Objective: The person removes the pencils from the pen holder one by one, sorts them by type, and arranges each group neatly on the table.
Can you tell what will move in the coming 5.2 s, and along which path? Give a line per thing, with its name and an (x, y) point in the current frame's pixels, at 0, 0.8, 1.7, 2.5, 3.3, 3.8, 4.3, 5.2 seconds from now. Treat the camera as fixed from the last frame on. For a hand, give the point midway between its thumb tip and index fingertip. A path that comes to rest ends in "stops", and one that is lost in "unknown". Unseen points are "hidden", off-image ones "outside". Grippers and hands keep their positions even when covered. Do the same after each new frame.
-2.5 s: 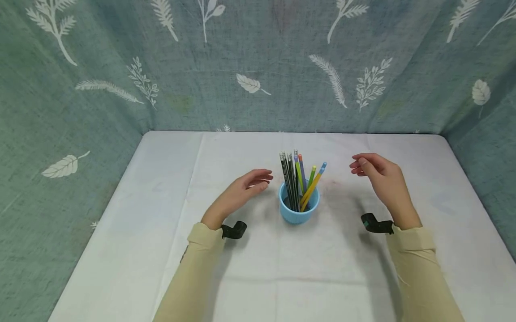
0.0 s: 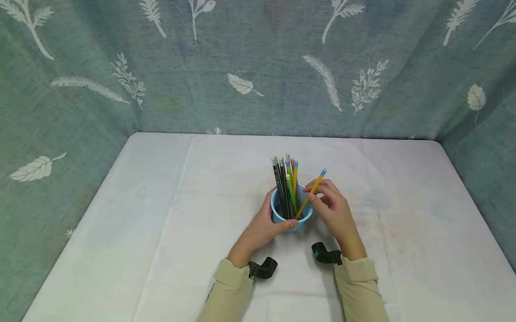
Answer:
yellow pencil with blue eraser: (310, 194) (327, 185) (346, 177) (336, 179) (322, 188) stops
right hand: (297, 193) (315, 176) (337, 171) (328, 175) (313, 186) (311, 187) (315, 189) (315, 190)

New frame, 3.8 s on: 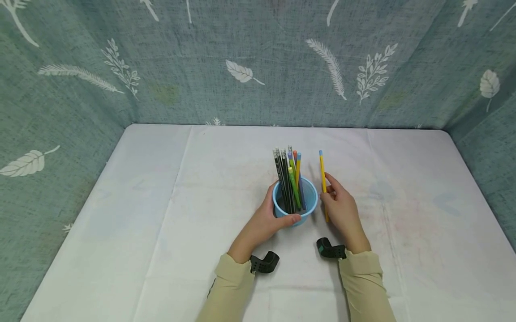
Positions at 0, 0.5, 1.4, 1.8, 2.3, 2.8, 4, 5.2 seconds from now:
left hand: (282, 195) (282, 195) (282, 195) (282, 196) (282, 194) (281, 195) (273, 186) (274, 189)
right hand: (313, 181) (318, 182) (317, 183) (317, 180) (308, 177) (301, 177) (285, 190) (282, 191)

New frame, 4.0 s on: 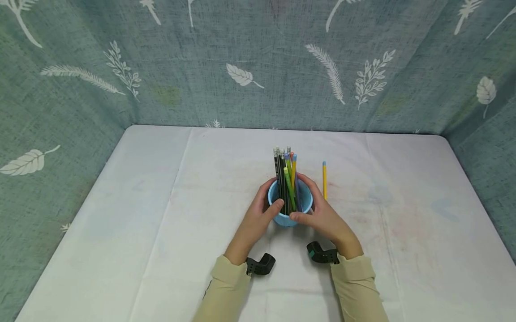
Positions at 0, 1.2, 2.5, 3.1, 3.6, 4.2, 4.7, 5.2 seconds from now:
black pencil with white eraser: hidden (270, 188) (264, 191) (262, 192) (247, 185) (230, 183) (236, 186) (243, 190)
left hand: (271, 188) (272, 191) (262, 187) (256, 190) (247, 183) (229, 177) (234, 179) (237, 179)

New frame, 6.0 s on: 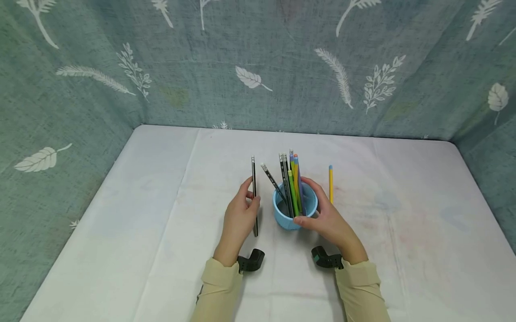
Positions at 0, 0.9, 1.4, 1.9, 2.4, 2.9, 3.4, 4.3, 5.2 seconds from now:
purple pencil with orange eraser: hidden hidden hidden hidden hidden hidden hidden (295, 187) (315, 187)
left hand: (246, 186) (251, 193) (252, 195) (245, 191) (257, 187) (269, 192) (278, 196) (283, 199) (286, 199)
right hand: (287, 197) (288, 196) (287, 196) (287, 196) (286, 196) (286, 196) (290, 188) (285, 188) (297, 186)

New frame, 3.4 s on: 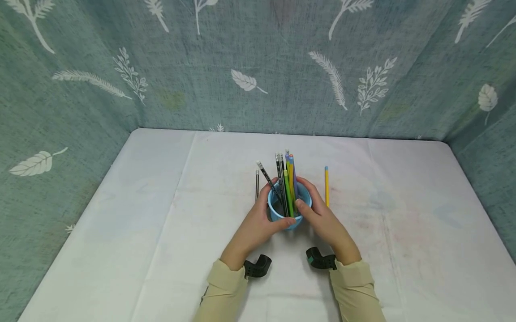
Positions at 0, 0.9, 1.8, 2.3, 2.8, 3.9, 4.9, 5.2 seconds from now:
purple pencil with orange eraser: hidden (287, 184) (317, 188) (322, 182) (335, 182) (352, 181) (345, 191) (339, 197)
right hand: (286, 188) (281, 189) (292, 187) (301, 182) (320, 176) (344, 173) (333, 180) (328, 189)

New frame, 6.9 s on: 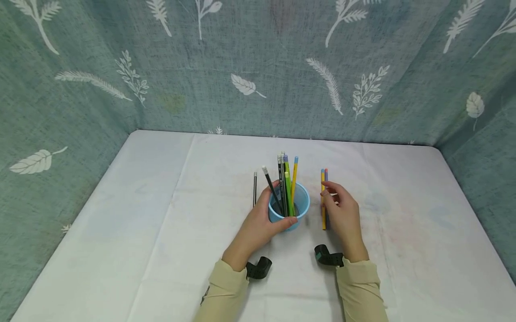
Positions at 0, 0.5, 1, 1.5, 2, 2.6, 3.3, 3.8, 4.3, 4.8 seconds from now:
black pencil with white eraser: (272, 191) (272, 191) (272, 191) (271, 191) (270, 194) (255, 187) (250, 185) (245, 184) (235, 184) (242, 190)
left hand: (279, 198) (277, 198) (277, 199) (270, 191) (268, 194) (254, 187) (246, 183) (239, 179) (227, 175) (235, 177)
right hand: (313, 186) (307, 185) (286, 190) stops

